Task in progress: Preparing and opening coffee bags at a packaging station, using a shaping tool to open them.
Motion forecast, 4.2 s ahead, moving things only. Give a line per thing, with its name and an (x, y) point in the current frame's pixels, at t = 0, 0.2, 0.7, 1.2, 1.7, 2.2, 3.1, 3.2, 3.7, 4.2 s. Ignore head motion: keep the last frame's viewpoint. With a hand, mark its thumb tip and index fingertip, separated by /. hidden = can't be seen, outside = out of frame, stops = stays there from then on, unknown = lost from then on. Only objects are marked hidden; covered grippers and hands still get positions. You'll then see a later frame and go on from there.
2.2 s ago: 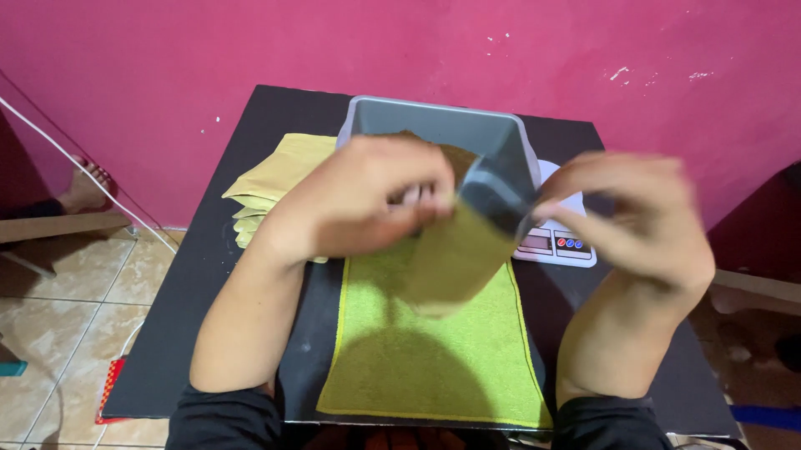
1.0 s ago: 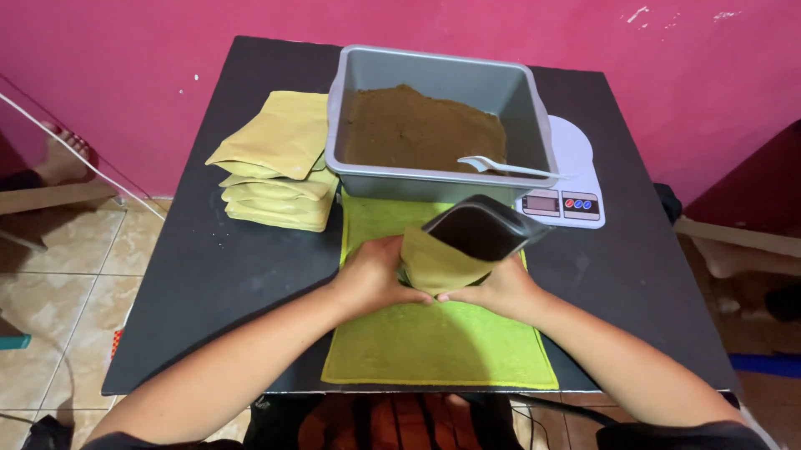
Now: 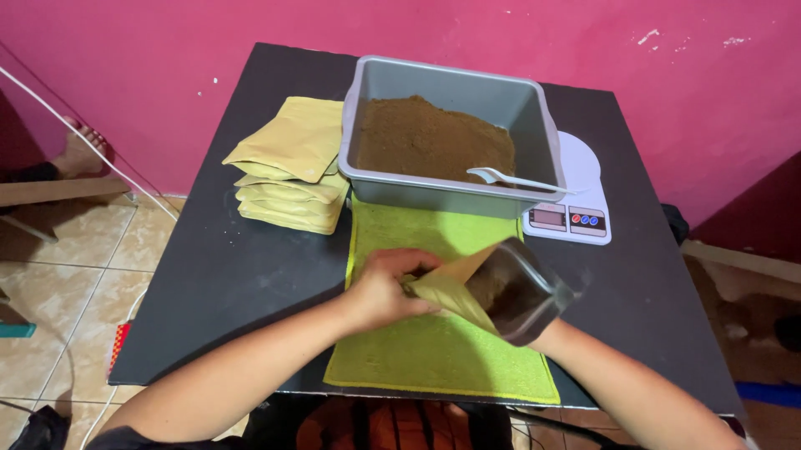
yellow-brown kraft coffee pouch: (482, 291) (488, 309) (490, 306) (486, 297) (492, 308) (503, 252) (508, 48) (497, 39) (503, 37) (506, 59)
left hand: (446, 305)/(443, 269) (445, 300)/(442, 276) (452, 293)/(452, 276) (461, 331)/(462, 264) (463, 313)/(465, 283) (462, 216)/(469, 233) (572, 100)/outside (555, 90)/outside (529, 81)/outside (453, 37)/(467, 30)
right hand: (449, 297)/(466, 267) (470, 306)/(485, 280) (484, 322)/(491, 296) (477, 311)/(494, 287) (486, 314)/(492, 291) (515, 309)/(488, 273) (530, 19)/(540, 39) outside/(580, 7) (512, 82)/(546, 2) (565, 44)/(575, 10)

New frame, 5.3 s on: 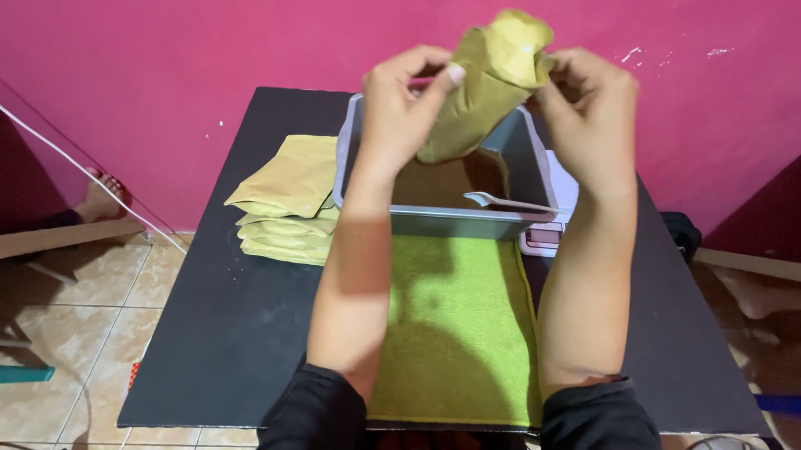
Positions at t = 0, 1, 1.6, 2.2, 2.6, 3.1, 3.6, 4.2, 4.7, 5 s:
yellow-brown kraft coffee pouch: (486, 90) (501, 93) (506, 94) (533, 114) (528, 115) (532, 113) (554, 22) (509, 58) stops
left hand: (458, 69)/(463, 68) (459, 66)/(466, 61) (466, 85)/(469, 71) (444, 135)/(462, 133) (452, 139)/(455, 135) (458, 129)/(450, 125) (433, 67)/(422, 100) (443, 80)/(444, 81) (444, 87)/(457, 94) (425, 90)/(452, 70)
right hand: (534, 79)/(524, 76) (570, 67)/(567, 64) (541, 98)/(588, 27) (614, 98)/(638, 92) (603, 92)/(600, 96) (553, 114)/(595, 35) (575, 80)/(577, 59) (550, 78)/(533, 97) (541, 75)/(527, 76) (535, 82)/(524, 81)

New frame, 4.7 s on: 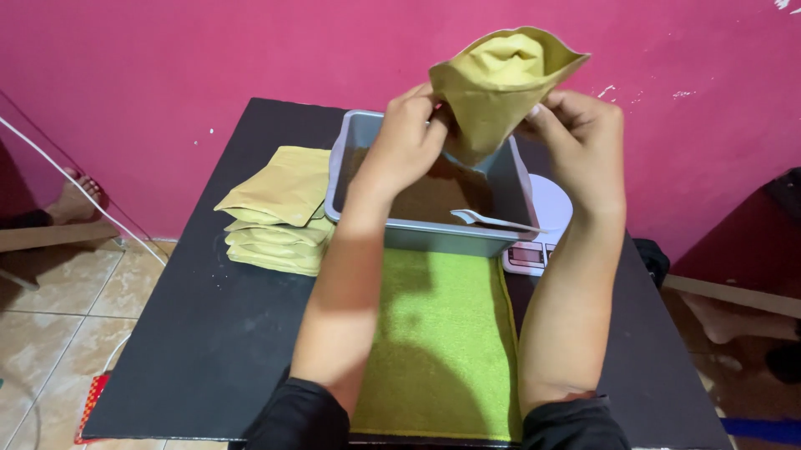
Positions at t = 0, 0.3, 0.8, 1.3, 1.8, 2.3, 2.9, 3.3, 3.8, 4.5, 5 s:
yellow-brown kraft coffee pouch: (498, 95) (501, 91) (517, 86) (516, 84) (525, 78) (519, 75) (503, 104) (486, 114) (491, 115) (491, 116) (483, 122)
left hand: (439, 111)/(451, 118) (421, 113)/(448, 96) (441, 117)/(470, 93) (439, 97)/(443, 85) (454, 117)/(463, 118) (439, 109)/(447, 106) (435, 90)/(445, 81) (416, 97)/(421, 97) (431, 115)/(447, 99) (418, 117)/(442, 112) (419, 105)/(431, 99)
right hand: (530, 106)/(517, 106) (524, 112)/(514, 110) (529, 104)/(524, 107) (559, 106)/(556, 124) (520, 119)/(522, 118) (516, 125)/(527, 136) (554, 120)/(555, 120) (551, 121)/(545, 128) (536, 118)/(533, 122) (543, 134)/(536, 131) (499, 168)/(538, 73)

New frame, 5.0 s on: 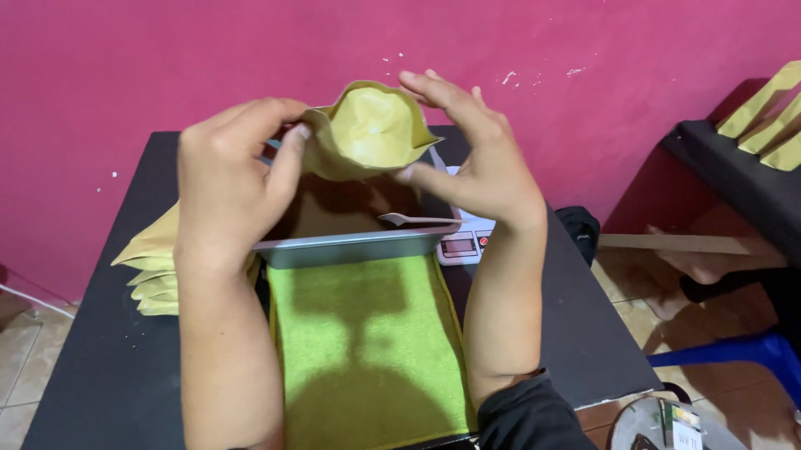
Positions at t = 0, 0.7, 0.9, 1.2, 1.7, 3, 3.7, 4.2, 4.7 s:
yellow-brown kraft coffee pouch: (365, 132) (363, 141) (364, 147) (359, 145) (298, 143) (440, 103) (397, 236) (430, 223) (370, 227)
left hand: (296, 125)/(308, 117) (335, 149)/(333, 119) (340, 147)/(332, 133) (312, 139)/(317, 134) (244, 106)/(217, 108) (297, 128)/(291, 119) (387, 180)/(387, 166) (383, 204)/(377, 158) (371, 190)/(349, 190)
right hand: (393, 174)/(407, 78) (374, 159)/(370, 119) (377, 158)/(378, 145) (387, 164)/(387, 144) (425, 145)/(426, 140) (546, 130)/(551, 179) (471, 249)/(460, 202) (471, 174)/(474, 180) (433, 228)/(430, 189)

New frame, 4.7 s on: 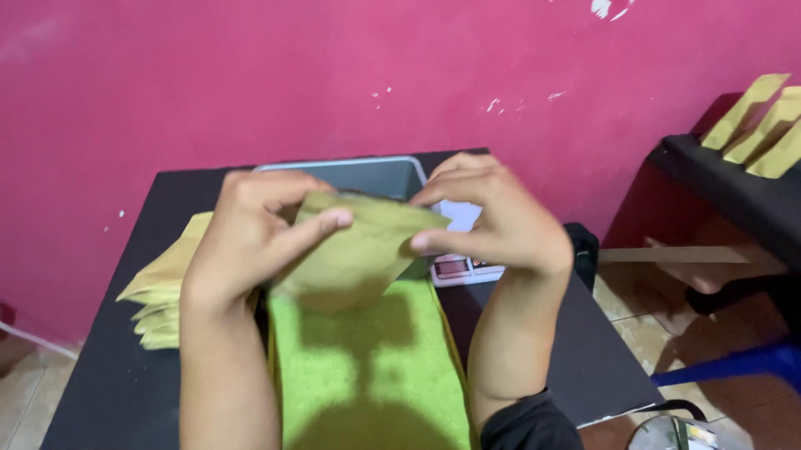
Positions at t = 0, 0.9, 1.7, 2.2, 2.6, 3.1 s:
yellow-brown kraft coffee pouch: (353, 250) (353, 247) (350, 248) (361, 246) (379, 266) (383, 251)
left hand: (353, 216)/(333, 217) (358, 211)/(342, 217) (368, 209)/(348, 208) (364, 195)/(323, 153) (380, 232)/(376, 230) (354, 206)/(354, 203)
right hand: (411, 249)/(408, 212) (374, 216)/(389, 217) (397, 219)/(409, 208) (401, 206)/(427, 210) (385, 230)/(404, 230) (414, 214)/(427, 218)

